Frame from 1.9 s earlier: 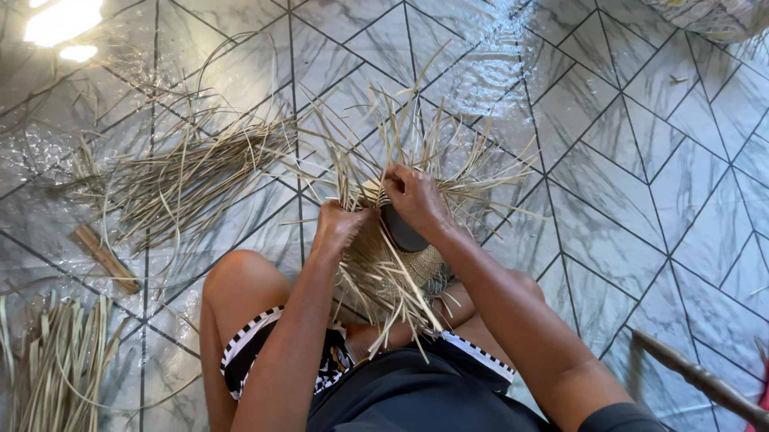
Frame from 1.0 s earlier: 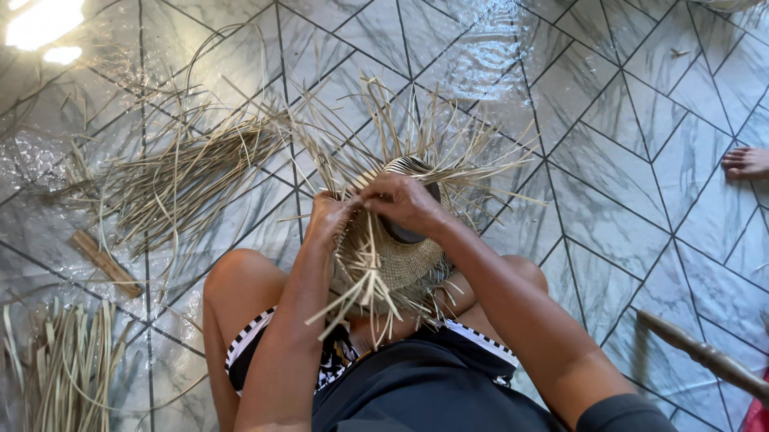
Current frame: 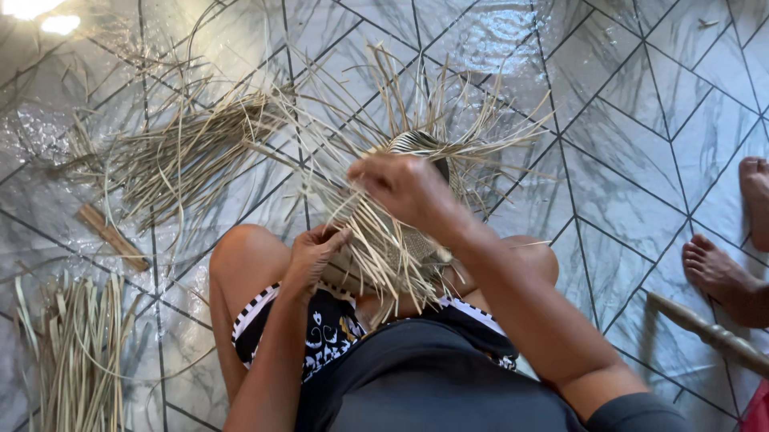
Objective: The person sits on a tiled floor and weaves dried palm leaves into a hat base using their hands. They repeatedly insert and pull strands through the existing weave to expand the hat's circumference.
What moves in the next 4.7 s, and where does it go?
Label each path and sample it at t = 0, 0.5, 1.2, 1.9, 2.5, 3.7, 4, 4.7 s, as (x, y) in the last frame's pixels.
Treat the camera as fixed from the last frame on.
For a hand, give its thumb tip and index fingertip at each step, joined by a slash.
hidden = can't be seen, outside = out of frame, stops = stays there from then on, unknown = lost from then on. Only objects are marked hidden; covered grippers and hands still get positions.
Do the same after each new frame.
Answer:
left hand: (351, 229)/(349, 232) (335, 235)/(337, 226) (334, 234)/(330, 226) (339, 235)/(341, 232) (335, 235)/(342, 236) (340, 226)/(347, 234) (348, 220)/(351, 246) (334, 228)/(333, 217)
right hand: (357, 194)/(346, 193) (353, 204)/(357, 204) (400, 159)/(392, 150) (369, 212)/(348, 212) (328, 228)/(341, 222) (330, 230)/(340, 230) (345, 240)/(343, 240) (334, 229)/(341, 220)

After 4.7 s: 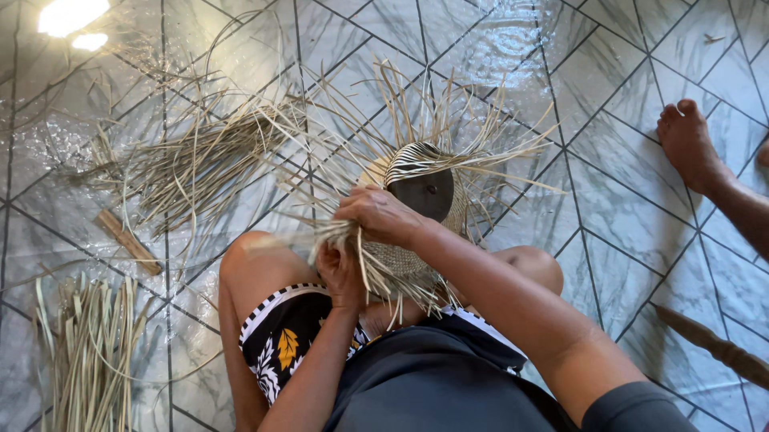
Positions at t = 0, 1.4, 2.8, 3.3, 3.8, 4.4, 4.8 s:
left hand: (341, 236)/(340, 225) (347, 224)/(356, 231) (361, 217)/(365, 248) (352, 217)/(355, 215) (358, 213)/(370, 235) (352, 212)/(359, 213) (362, 206)/(363, 237)
right hand: (340, 236)/(347, 228) (360, 245)/(358, 242) (348, 218)/(348, 216) (353, 222)/(358, 213) (361, 220)/(373, 219) (354, 222)/(364, 214) (357, 209)/(359, 199)

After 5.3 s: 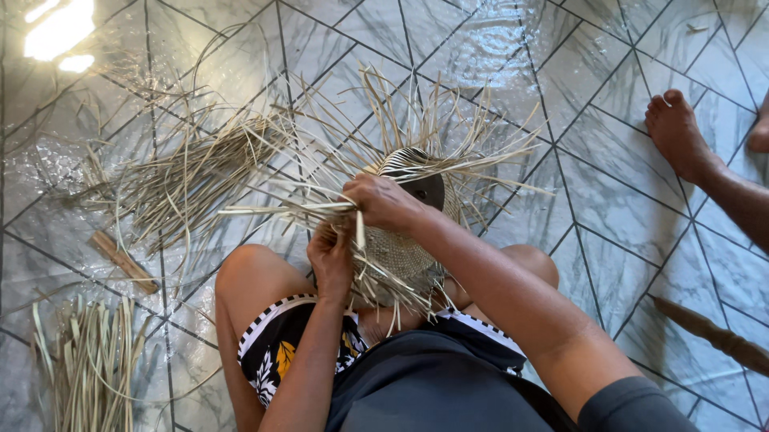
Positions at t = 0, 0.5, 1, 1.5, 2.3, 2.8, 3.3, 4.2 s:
left hand: (343, 217)/(352, 227) (349, 215)/(357, 240) (352, 216)/(356, 229) (351, 213)/(350, 244) (357, 211)/(331, 229) (353, 208)/(355, 217) (361, 206)/(359, 235) (362, 209)/(353, 221)
right hand: (345, 223)/(358, 216) (343, 211)/(351, 207) (351, 227)/(362, 218) (339, 208)/(347, 201) (360, 222)/(364, 220) (349, 210)/(367, 200) (360, 204)/(362, 199) (371, 206)/(372, 208)

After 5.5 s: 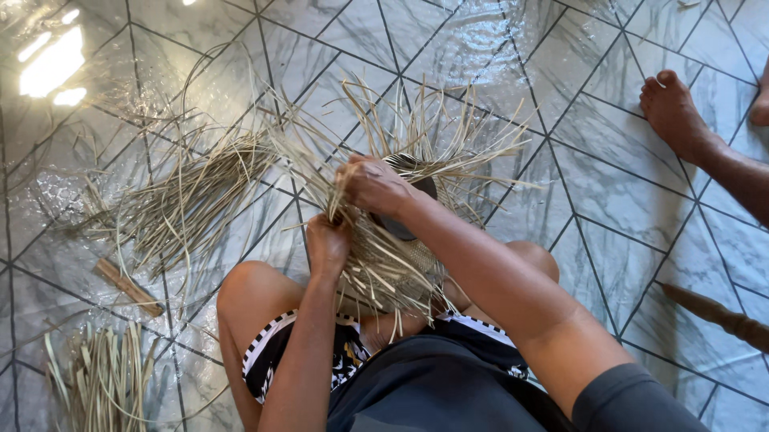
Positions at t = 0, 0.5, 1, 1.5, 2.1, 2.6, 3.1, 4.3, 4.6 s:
left hand: (351, 212)/(349, 231) (358, 204)/(358, 215) (357, 213)/(355, 221) (351, 207)/(351, 214) (356, 208)/(352, 214) (362, 202)/(355, 212) (360, 201)/(359, 208) (359, 203)/(359, 212) (343, 205)/(342, 200)
right hand: (340, 195)/(345, 195) (353, 204)/(362, 198) (358, 199)/(366, 195) (351, 196)/(352, 193) (371, 209)/(372, 208) (347, 178)/(349, 174) (366, 199)/(372, 195) (326, 159)/(331, 161) (333, 88)/(329, 81)

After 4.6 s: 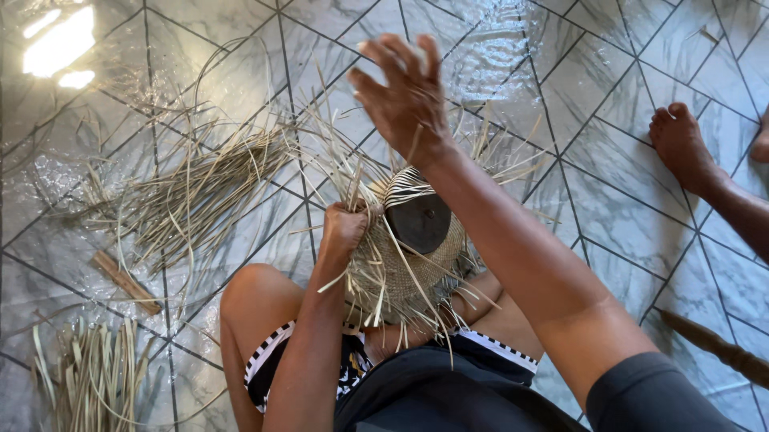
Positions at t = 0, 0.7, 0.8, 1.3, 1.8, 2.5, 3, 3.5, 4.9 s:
left hand: (350, 208)/(349, 203) (377, 205)/(366, 211) (379, 210)/(368, 213) (380, 202)/(365, 207) (324, 189)/(316, 192) (376, 234)/(364, 229) (364, 215)/(362, 224) (366, 226)/(359, 232) (386, 262)/(367, 259)
right hand: (360, 92)/(358, 85) (388, 210)/(379, 197) (379, 213)/(376, 203) (394, 276)/(391, 271) (433, 301)/(425, 295) (413, 217)/(409, 208) (382, 224)/(373, 214) (427, 254)/(427, 251) (444, 342)/(434, 328)

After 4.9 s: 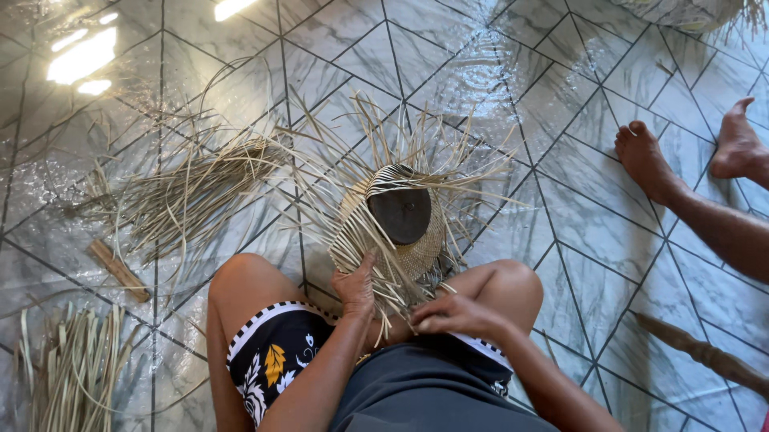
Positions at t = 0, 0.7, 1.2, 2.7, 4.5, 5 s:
left hand: (369, 259)/(352, 258) (374, 251)/(365, 249) (376, 252)/(365, 249) (372, 252)/(338, 248) unknown
right hand: (419, 326)/(411, 316) (366, 206)/(362, 204) (366, 221)/(358, 210) (384, 300)/(378, 279) (472, 256)/(477, 259) (472, 256)/(475, 259)

